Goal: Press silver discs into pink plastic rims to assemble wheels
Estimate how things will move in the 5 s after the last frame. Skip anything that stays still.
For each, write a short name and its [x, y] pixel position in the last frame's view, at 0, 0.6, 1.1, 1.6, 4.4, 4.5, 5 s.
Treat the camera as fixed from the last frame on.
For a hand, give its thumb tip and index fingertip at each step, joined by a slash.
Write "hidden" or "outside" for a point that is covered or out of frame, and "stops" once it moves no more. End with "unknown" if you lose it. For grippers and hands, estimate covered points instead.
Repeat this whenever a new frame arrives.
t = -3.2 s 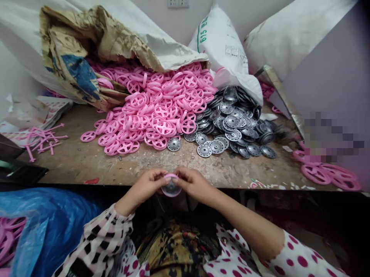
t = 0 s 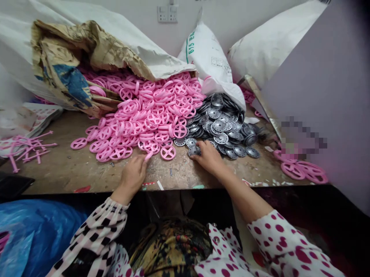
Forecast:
pink plastic rim: [149, 156] [175, 170] [174, 169] [174, 169] hidden hidden hidden
silver disc: [194, 152] [175, 175] [174, 171] [175, 172] hidden hidden hidden
white tissue: [251, 120] [251, 120] [251, 120] [251, 120] [254, 99] [253, 91] [197, 152]
left hand: [148, 160]/[150, 157] [172, 169]/[174, 170] [175, 167]/[175, 165] [176, 169]/[176, 164] [165, 161]/[162, 165] [164, 162]/[161, 165] [167, 159]/[164, 158]
right hand: [194, 154]/[196, 146] [174, 175]/[175, 162] [174, 169]/[175, 165] [177, 166]/[179, 164] [248, 98]/[249, 102] [248, 94]/[250, 97] [209, 146]/[195, 142]

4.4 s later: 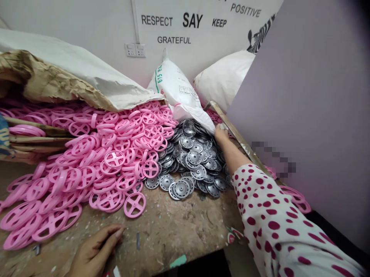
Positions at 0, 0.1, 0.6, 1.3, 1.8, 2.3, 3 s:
white tissue: [221, 127] [218, 120] [164, 211] [133, 239] [139, 240] [175, 193] [155, 232]
left hand: [122, 232]/[124, 229] [121, 232]/[123, 228] [122, 233]/[125, 221] [127, 251]/[118, 256] [133, 245]/[135, 237] [142, 237]/[144, 228] [123, 251]/[127, 235]
right hand: [216, 125]/[217, 127] [215, 122]/[217, 122] [175, 215]/[160, 200] [141, 266]/[141, 261] [141, 244]/[142, 244] [187, 195]/[184, 190] [165, 215]/[160, 213]

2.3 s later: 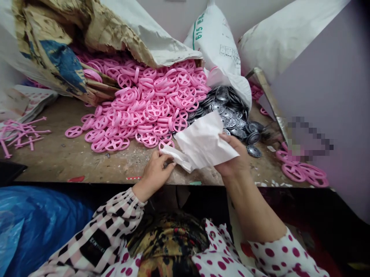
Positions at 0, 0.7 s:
white tissue: [201, 143] [185, 161]
left hand: [174, 163]/[174, 160] [172, 154]/[171, 151]
right hand: [220, 135]/[216, 133] [198, 146]/[193, 145]

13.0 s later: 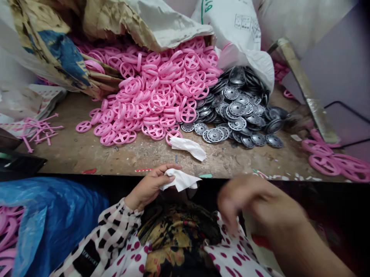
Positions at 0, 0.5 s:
white tissue: [181, 180] [179, 168]
left hand: [178, 179]/[180, 169] [179, 165]/[173, 166]
right hand: [223, 191]/[213, 194] [187, 171]/[183, 173]

